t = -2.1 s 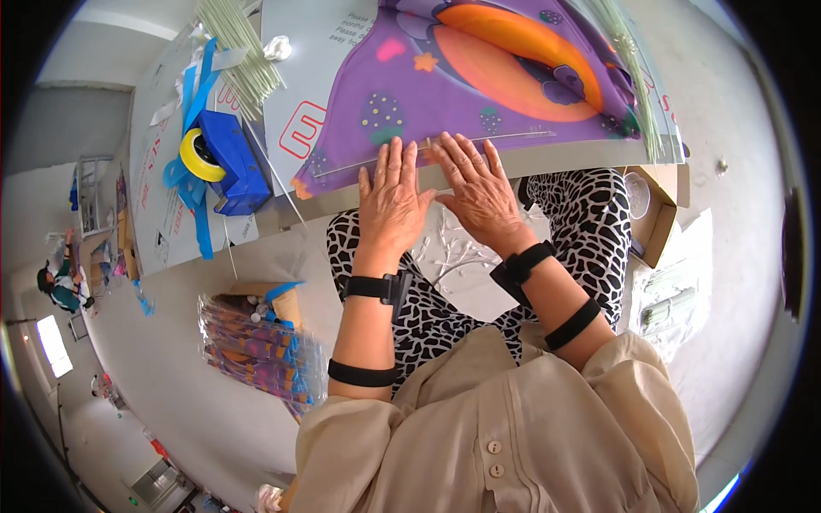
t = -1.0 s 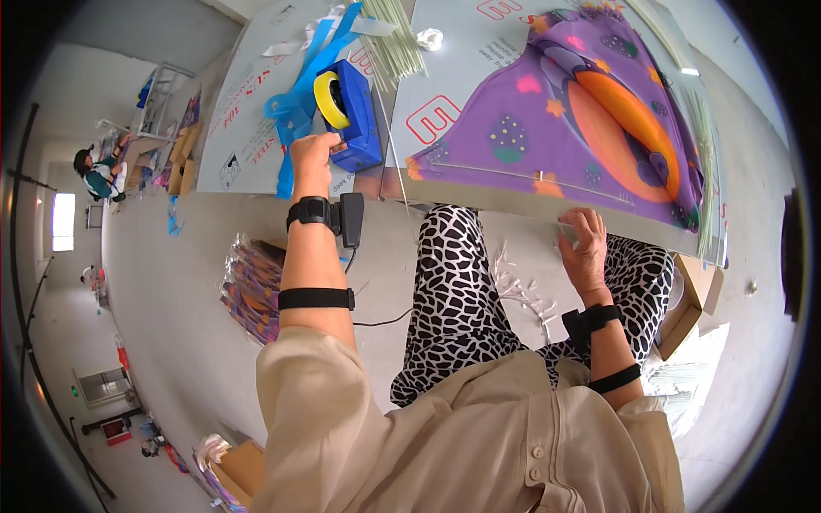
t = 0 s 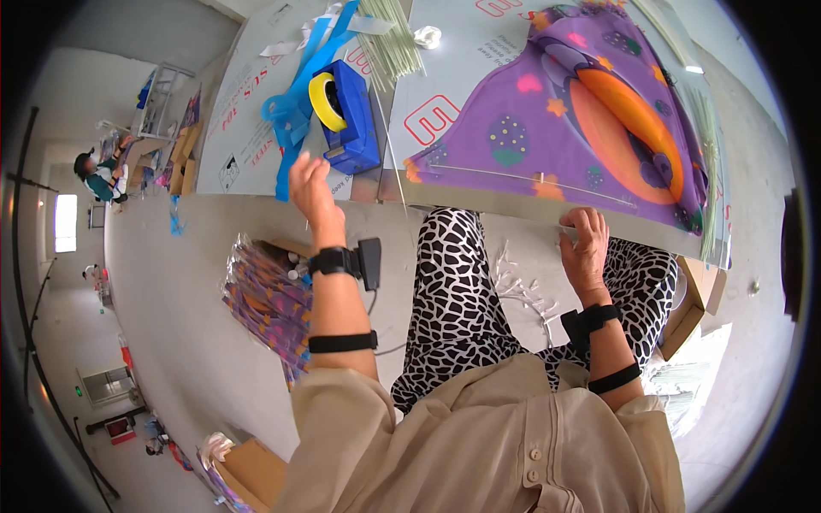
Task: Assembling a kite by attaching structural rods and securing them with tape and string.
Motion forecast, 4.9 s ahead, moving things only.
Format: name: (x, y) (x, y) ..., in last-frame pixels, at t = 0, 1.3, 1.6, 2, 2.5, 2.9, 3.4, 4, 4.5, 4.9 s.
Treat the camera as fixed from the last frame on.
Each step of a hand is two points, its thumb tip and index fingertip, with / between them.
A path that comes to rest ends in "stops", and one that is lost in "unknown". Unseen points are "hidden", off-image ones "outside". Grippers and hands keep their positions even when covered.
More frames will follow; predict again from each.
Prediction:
small piece of clear tape: hidden hidden (520, 148) (527, 149) (529, 153) (536, 152) (516, 150) (522, 174) stops
left hand: (321, 162)/(306, 154) (421, 167)/(415, 158) (523, 164)/(518, 152) (530, 163)/(529, 155) (531, 159)/(532, 159) (536, 156)/(536, 159) (513, 165)/(513, 154) (513, 175)/(525, 180) stops
right hand: (569, 239)/(570, 224) (565, 237)/(569, 226) (566, 236)/(567, 229) (565, 234)/(568, 227) (568, 189)/(572, 185) (547, 184)/(569, 183) (546, 173)/(566, 176) (553, 161)/(565, 174) (552, 165)/(566, 179) (543, 185)/(564, 178)

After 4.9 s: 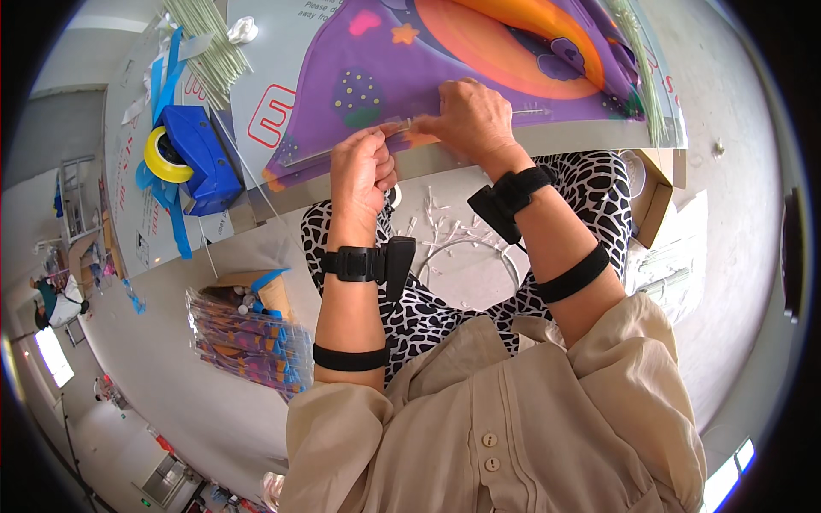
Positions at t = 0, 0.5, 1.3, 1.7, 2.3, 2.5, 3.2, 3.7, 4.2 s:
purple printed kite sail: (455, 54) (455, 54) (455, 54) (467, 46) (466, 45) (467, 43) outside outside outside
thin pale kite rod: (410, 126) (411, 126) (413, 126) (409, 126) (408, 127) (408, 127) outside hidden hidden
left hand: (381, 132)/(396, 129) (383, 134)/(395, 121) (428, 169)/(388, 121) (323, 158)/(297, 144) (305, 150)/(295, 149) (295, 145)/(285, 143) (265, 137)/(250, 131) (388, 139)/(386, 106) (374, 162)/(361, 119)
right hand: (421, 128)/(447, 109) (408, 128)/(447, 108) (431, 128)/(457, 115) (493, 126)/(500, 110) (493, 130)/(498, 110) (492, 129)/(496, 109) (522, 44)/(526, 45) (571, 6)/(572, 10) (646, 71)/(643, 73)

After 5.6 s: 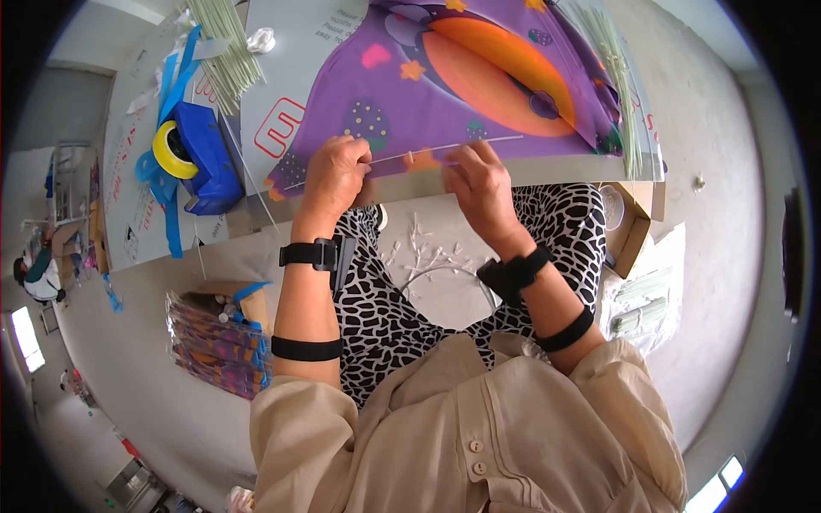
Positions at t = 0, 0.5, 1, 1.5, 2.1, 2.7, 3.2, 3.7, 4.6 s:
left hand: (368, 166)/(362, 160) (369, 166)/(365, 160) (363, 151)/(366, 151) (362, 162)/(370, 156) (374, 162)/(375, 159) (366, 163)/(372, 159) (371, 161)/(373, 159) (373, 163)/(377, 157) (278, 232)/(289, 246)
right hand: (455, 168)/(452, 159) (438, 158)/(438, 156) (435, 153)/(434, 145) (420, 160)/(428, 156) (421, 158)/(427, 157) (421, 160)/(426, 159) (421, 159)/(425, 156) (423, 157)/(428, 156) (331, 246)/(335, 238)

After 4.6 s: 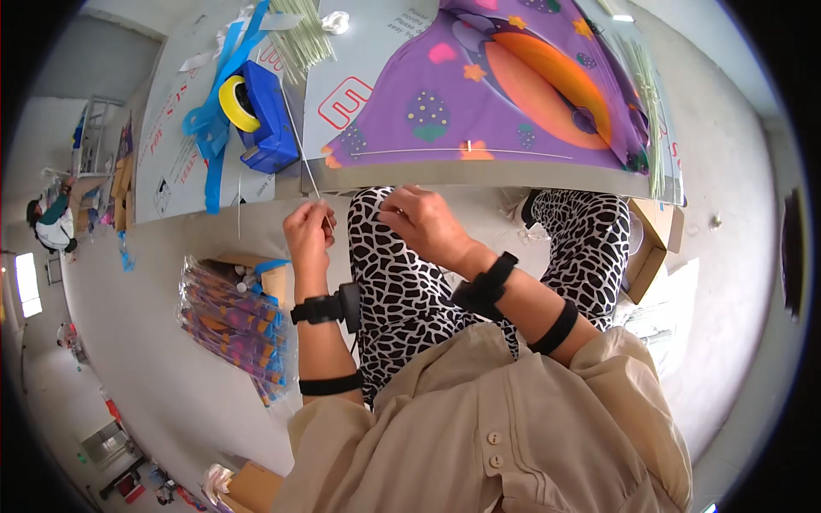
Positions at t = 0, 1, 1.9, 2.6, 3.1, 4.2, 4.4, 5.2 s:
thin pale kite rod: (301, 154) (296, 207) (332, 207) (303, 129) stops
long strip of clear tape: hidden hidden hidden (310, 259) (313, 274) (458, 206) (473, 194) (452, 157)
left hand: (327, 201)/(335, 216) (255, 134)/(254, 140) (366, 371)/(369, 379) (365, 380)/(366, 385) (359, 387)/(357, 391) (321, 287)/(321, 285) (314, 233)/(317, 227) (310, 163)/(311, 168)
right hand: (384, 216)/(389, 209) (341, 269)/(345, 277) (345, 234)/(352, 245) (285, 147)/(291, 150) (279, 172)/(288, 175) (611, 139)/(614, 137) (603, 180)/(611, 184) (570, 160)/(568, 163)

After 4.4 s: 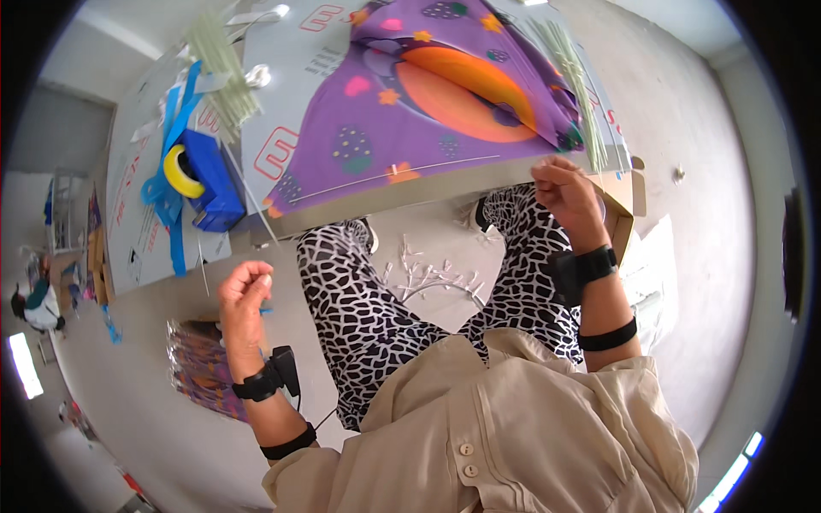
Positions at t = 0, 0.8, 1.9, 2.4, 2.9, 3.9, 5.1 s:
long strip of clear tape: (404, 215) (384, 184) (394, 183) (393, 183) (394, 181) stops
left hand: (269, 280)/(271, 274) (256, 215)/(258, 220) (279, 206)/(279, 206) (276, 209)/(275, 208) (274, 207)/(274, 207) (288, 205)/(286, 208) (289, 205)/(285, 207)
right hand: (536, 169)/(545, 171) (503, 158)/(502, 161) (514, 154)/(516, 157) (507, 155)/(511, 157) (504, 156)/(511, 160) (508, 153)/(517, 160) (510, 154)/(519, 155)

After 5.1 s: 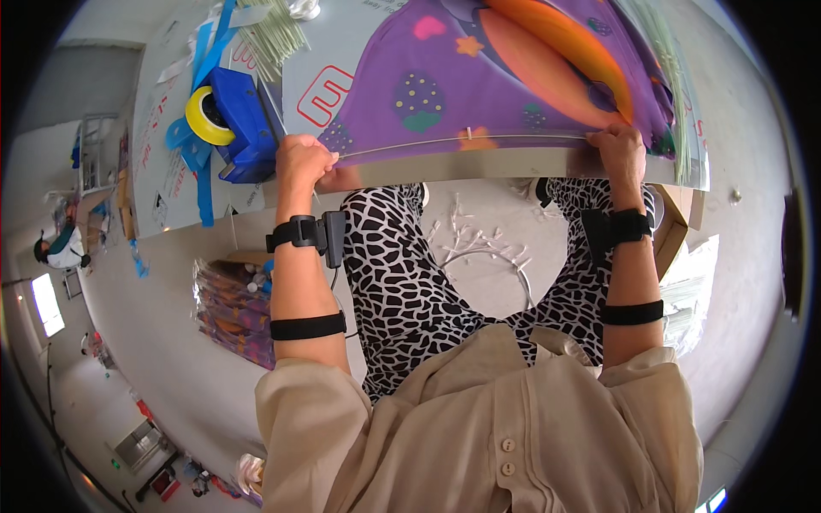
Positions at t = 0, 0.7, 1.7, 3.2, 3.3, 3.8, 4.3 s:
purple printed kite sail: (507, 77) (507, 77) (493, 73) stops
long strip of clear tape: (466, 139) (466, 139) (475, 135) (481, 135) stops
right hand: (592, 136)/(601, 138) (594, 137)/(609, 147) (361, 136)/(354, 135) (339, 149)/(334, 147) (339, 149)/(335, 146) (336, 152)/(332, 148) (338, 153)/(328, 145)

